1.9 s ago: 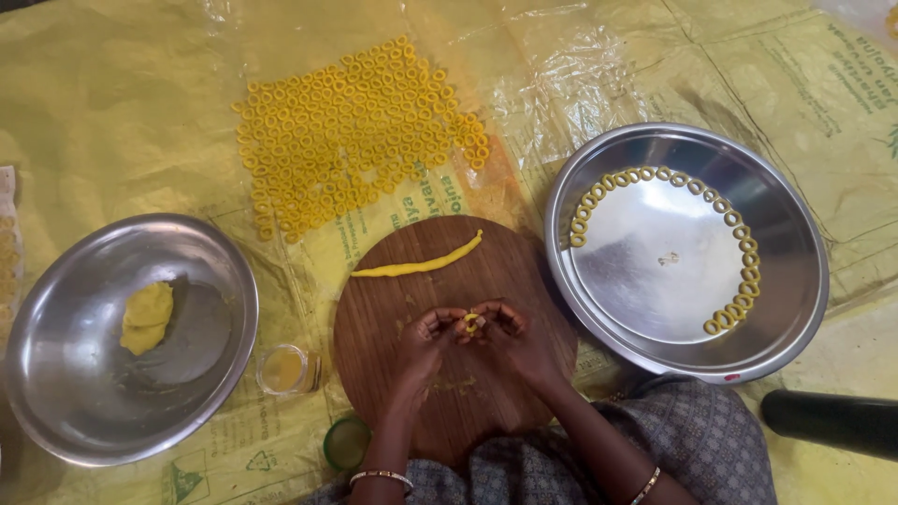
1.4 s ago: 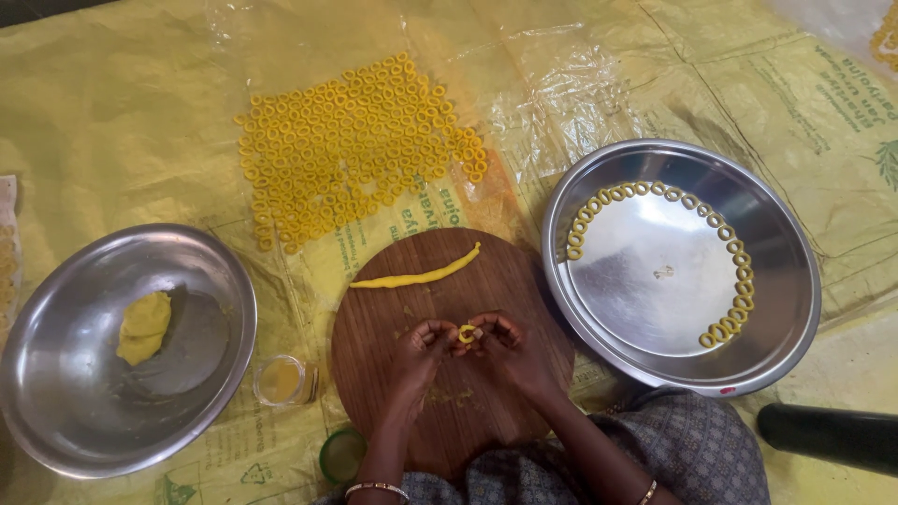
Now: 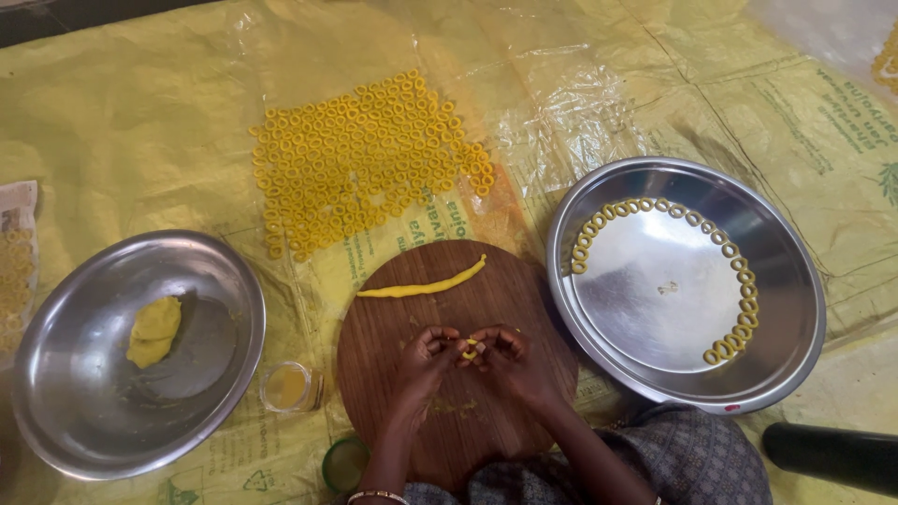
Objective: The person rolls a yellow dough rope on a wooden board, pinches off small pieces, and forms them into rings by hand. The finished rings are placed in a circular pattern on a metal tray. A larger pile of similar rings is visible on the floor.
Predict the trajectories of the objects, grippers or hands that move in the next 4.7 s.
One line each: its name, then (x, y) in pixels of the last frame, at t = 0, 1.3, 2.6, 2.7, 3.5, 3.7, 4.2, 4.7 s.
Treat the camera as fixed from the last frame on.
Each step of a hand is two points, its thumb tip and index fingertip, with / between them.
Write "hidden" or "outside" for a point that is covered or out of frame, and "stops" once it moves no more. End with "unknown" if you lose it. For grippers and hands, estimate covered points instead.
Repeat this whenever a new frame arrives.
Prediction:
small yellow dough ring: (469, 349) (601, 287) (598, 281) (597, 281) (583, 293) stops
short yellow dough rope: hidden (510, 344) (510, 344) (510, 344) (483, 361) (477, 363) (458, 353) (460, 350)
left hand: (465, 339)/(461, 333) (469, 339)/(475, 340) (470, 336)/(477, 339) (469, 334)/(475, 335) (441, 320)/(447, 320) stops
right hand: (479, 345)/(472, 341) (615, 291)/(608, 284) (608, 300)/(602, 295) (608, 293)/(601, 290) (490, 374)/(486, 350) (477, 393)/(474, 350) (456, 381)/(454, 337) (458, 373)/(455, 332)

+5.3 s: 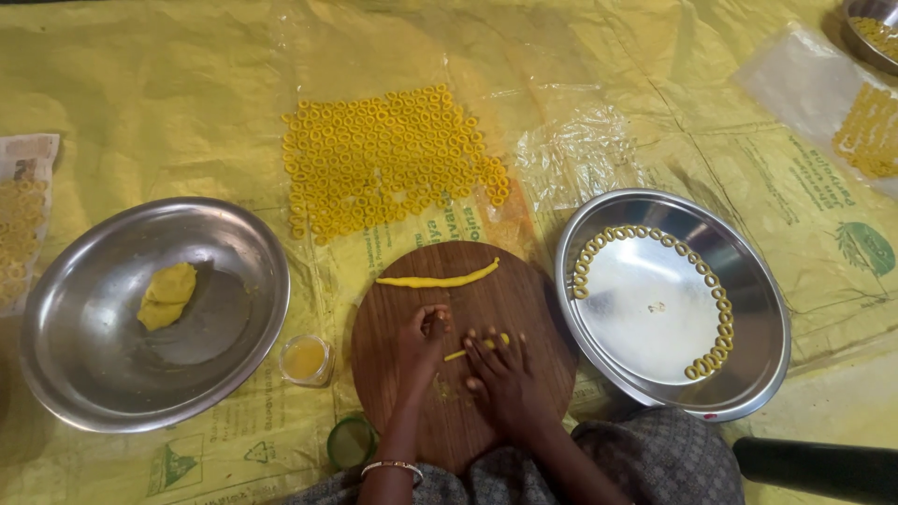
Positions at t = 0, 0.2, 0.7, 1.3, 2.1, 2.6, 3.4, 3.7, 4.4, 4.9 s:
short yellow dough rope: (478, 348) (480, 347) (482, 346) (475, 339) (486, 349) (486, 349) (480, 333) (486, 333) stops
right hand: (472, 382)/(469, 342) (475, 383)/(473, 346) (477, 384)/(479, 343) (472, 356)/(476, 318) (490, 384)/(490, 343) (495, 382)/(495, 342) (489, 341)/(487, 307) (497, 362)/(495, 322) (468, 385)/(471, 343) (456, 388)/(463, 343)

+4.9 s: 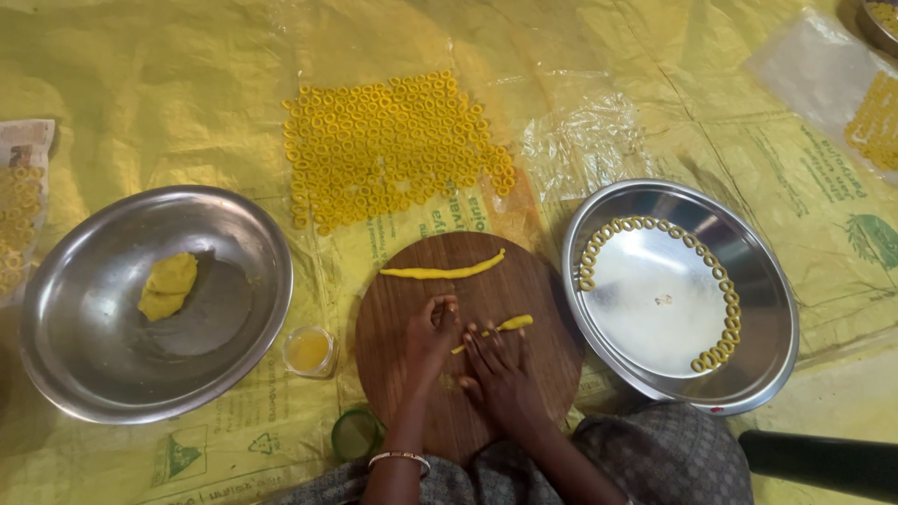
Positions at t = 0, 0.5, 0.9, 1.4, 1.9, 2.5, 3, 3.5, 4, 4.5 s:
short yellow dough rope: (495, 330) (492, 324) (498, 323) (493, 319) (489, 321) (491, 315) (495, 317) (492, 320) (505, 312) (505, 312)
left hand: (453, 305)/(454, 301) (451, 305)/(452, 302) (456, 332)/(460, 324) (481, 330)/(476, 331) (474, 324)/(470, 337) (482, 325)/(478, 324) (481, 327)/(482, 323) (478, 333)/(476, 330) (473, 344)/(469, 329) (465, 337)/(460, 321)
right hand: (461, 382)/(468, 336) (454, 378)/(464, 332) (509, 359)/(505, 336) (495, 357)/(492, 342) (485, 363)/(484, 352) (495, 332)/(493, 326) (489, 337)/(484, 329) (504, 339)/(492, 316) (489, 345)/(484, 329) (479, 344)/(480, 329)

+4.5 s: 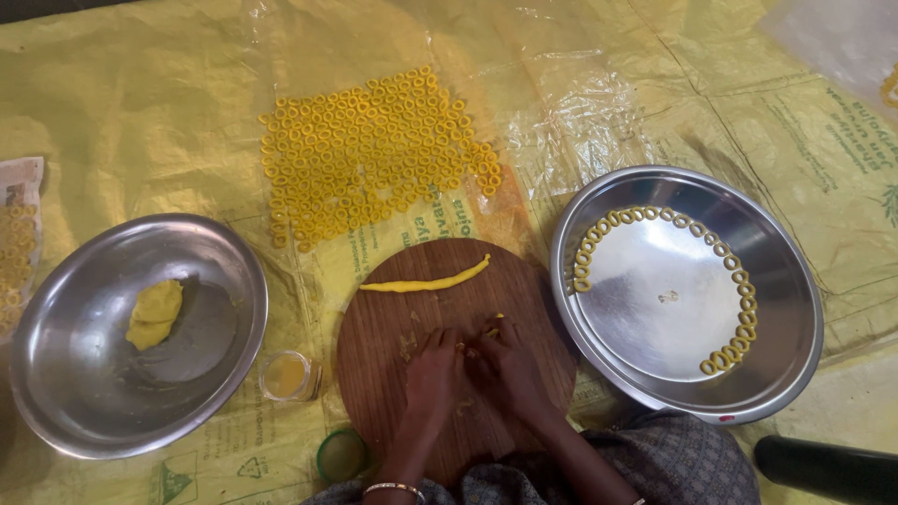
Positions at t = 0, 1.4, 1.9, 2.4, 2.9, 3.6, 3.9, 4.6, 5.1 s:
left hand: (459, 351)/(454, 333) (463, 340)/(464, 336) (463, 340)/(464, 328) (460, 334)/(463, 326) (465, 338)/(463, 327) (465, 341)/(463, 336) (468, 335)/(466, 327) (473, 348)/(468, 320) (465, 343)/(458, 314)
right hand: (471, 360)/(471, 344) (474, 344)/(470, 339) (479, 341)/(470, 336) (484, 335)/(473, 326) (481, 343)/(474, 340) (480, 338)/(473, 336) (485, 336)/(476, 335) (480, 345)/(480, 338) (482, 337)/(478, 329)

